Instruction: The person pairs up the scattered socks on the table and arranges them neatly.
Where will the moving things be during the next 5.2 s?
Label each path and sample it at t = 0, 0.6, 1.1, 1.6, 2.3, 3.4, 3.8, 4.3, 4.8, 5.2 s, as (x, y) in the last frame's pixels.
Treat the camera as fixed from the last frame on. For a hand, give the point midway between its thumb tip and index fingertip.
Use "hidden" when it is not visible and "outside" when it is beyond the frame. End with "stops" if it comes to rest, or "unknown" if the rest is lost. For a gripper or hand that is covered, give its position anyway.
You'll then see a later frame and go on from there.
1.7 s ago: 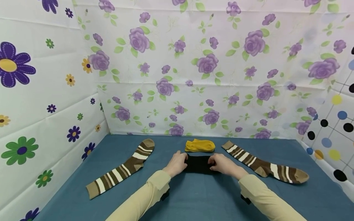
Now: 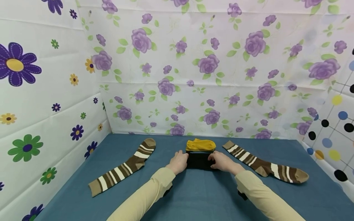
left hand: (185, 160) (185, 160) (185, 160) (185, 158) (170, 154) (127, 164) (123, 170) stops
right hand: (206, 162) (207, 162) (207, 163) (206, 162) (198, 154) (161, 159) (147, 166) (140, 165) (138, 166) (137, 176)

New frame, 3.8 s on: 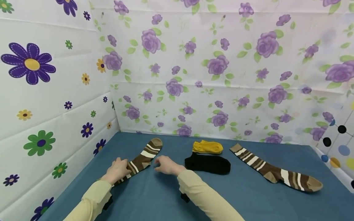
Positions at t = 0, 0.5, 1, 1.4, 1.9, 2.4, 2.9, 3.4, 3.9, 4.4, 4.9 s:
left hand: (129, 168) (129, 168) (129, 169) (129, 169) (120, 167) (108, 172) (108, 173) (107, 170) (109, 170) (110, 162) (114, 156)
right hand: (153, 165) (146, 165) (144, 166) (143, 175) (155, 157) (163, 148) (162, 149) (161, 153) (164, 152) (165, 149) (171, 147)

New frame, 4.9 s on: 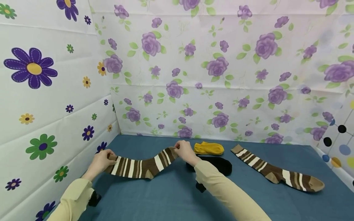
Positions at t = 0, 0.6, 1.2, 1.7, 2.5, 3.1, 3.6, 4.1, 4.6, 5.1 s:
brown striped long sock: (145, 168) (157, 168) (170, 164) (181, 165) (195, 168) (203, 172) (207, 178) (210, 183) (211, 186) (211, 188)
left hand: (115, 158) (128, 155) (140, 150) (151, 148) (163, 150) (169, 154) (174, 159) (176, 164) (176, 168) (177, 172)
right hand: (172, 148) (182, 146) (197, 145) (210, 146) (225, 152) (236, 158) (240, 164) (242, 169) (244, 173) (246, 178)

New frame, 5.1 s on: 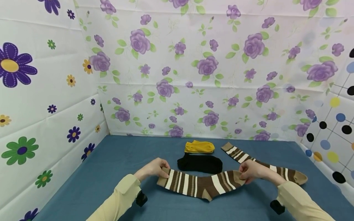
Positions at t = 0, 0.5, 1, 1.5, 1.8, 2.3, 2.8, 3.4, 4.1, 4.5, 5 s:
brown striped long sock: (264, 165) (264, 165) (264, 165) (264, 165) (264, 165) (264, 165) (264, 165) (264, 165) (264, 165) (264, 165) (260, 159)
left hand: (168, 172) (168, 172) (169, 172) (168, 173) (168, 169) (175, 161) (188, 157) (207, 154) (227, 157) (233, 159) (234, 161)
right hand: (236, 175) (236, 176) (236, 176) (236, 176) (236, 176) (238, 169) (249, 167) (259, 169) (267, 171) (269, 172) (269, 173)

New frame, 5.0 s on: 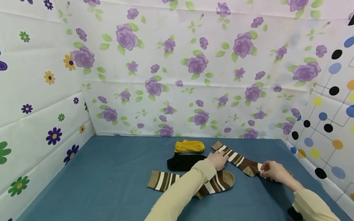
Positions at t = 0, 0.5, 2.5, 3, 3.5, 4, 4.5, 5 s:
left hand: (223, 160) (226, 160) (211, 151) (211, 152) (212, 150) (210, 148) (212, 145) (208, 141)

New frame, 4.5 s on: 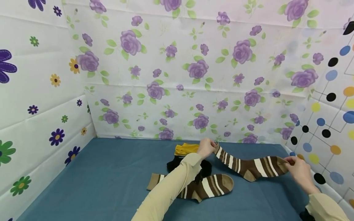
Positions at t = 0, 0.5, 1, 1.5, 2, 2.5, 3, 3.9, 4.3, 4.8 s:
brown striped long sock: (247, 168) (242, 163) (235, 159) (225, 158) (216, 160) (207, 162) (201, 164) (194, 176) (195, 182) (195, 186)
left hand: (212, 148) (208, 144) (201, 139) (189, 140) (179, 143) (170, 147) (163, 149) (154, 159) (154, 167) (154, 172)
right hand: (280, 161) (275, 156) (266, 152) (256, 151) (245, 150) (238, 151) (232, 152) (226, 161) (226, 165) (226, 168)

